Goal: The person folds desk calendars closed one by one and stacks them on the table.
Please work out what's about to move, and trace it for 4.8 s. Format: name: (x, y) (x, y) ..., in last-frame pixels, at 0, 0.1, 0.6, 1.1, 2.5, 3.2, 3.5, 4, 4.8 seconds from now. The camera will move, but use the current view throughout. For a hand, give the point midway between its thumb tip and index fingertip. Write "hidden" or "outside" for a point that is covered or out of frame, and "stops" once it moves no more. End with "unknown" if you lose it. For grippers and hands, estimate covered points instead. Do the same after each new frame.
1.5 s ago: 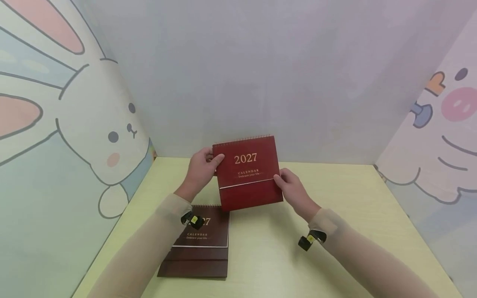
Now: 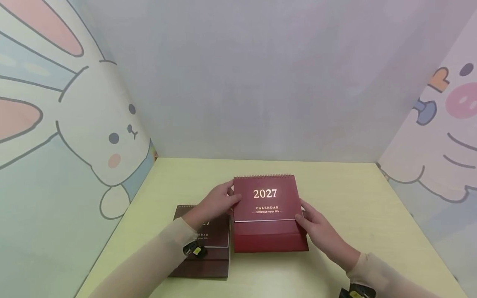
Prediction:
red 2027 desk calendar: (268, 213) (267, 216) (269, 229) (271, 238) stops
left hand: (242, 189) (243, 192) (245, 207) (249, 225) (249, 232) (271, 224) (273, 228) unknown
right hand: (297, 207) (297, 210) (295, 223) (292, 238) (290, 238) (276, 224) (270, 232) (271, 237) (271, 237)

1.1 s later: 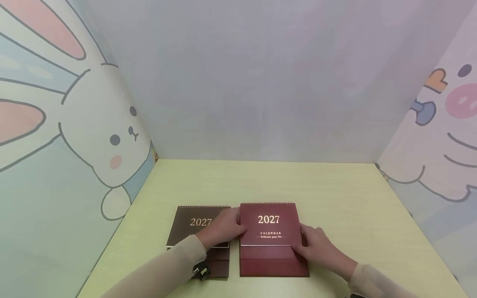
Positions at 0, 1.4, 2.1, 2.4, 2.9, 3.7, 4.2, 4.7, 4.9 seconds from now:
left hand: (249, 226) (249, 233) (271, 224) (273, 228) unknown
right hand: (292, 238) (291, 238) (276, 224) (271, 233) (271, 237) stops

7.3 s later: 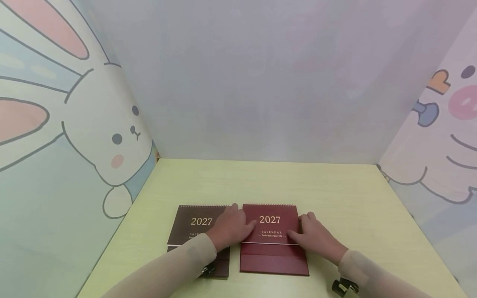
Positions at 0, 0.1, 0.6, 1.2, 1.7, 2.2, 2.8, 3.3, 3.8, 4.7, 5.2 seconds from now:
red 2027 desk calendar: (272, 238) (272, 238) (273, 236) (270, 232) (260, 228) (248, 227) (233, 228) (216, 230) (203, 236) (199, 239) (203, 237)
left hand: (249, 230) (249, 230) (247, 227) (246, 213) (237, 208) (225, 210) (210, 212) (194, 215) (182, 222) (179, 226) (185, 223)
right hand: (296, 232) (296, 231) (298, 225) (299, 221) (289, 218) (276, 216) (260, 219) (243, 223) (229, 230) (225, 235) (230, 232)

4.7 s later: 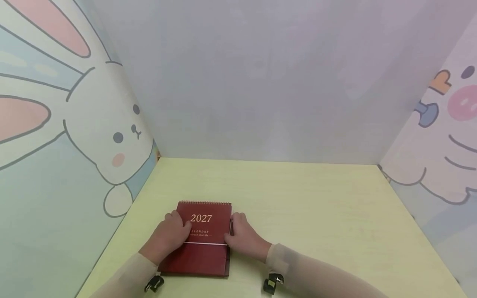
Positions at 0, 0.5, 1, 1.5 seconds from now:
red 2027 desk calendar: (199, 238) (204, 236) (227, 224) hidden
dark brown 2027 desk calendar: (200, 241) (205, 239) (228, 227) hidden
left hand: (179, 225) (186, 222) (208, 212) unknown
right hand: (225, 234) (231, 231) (252, 220) unknown

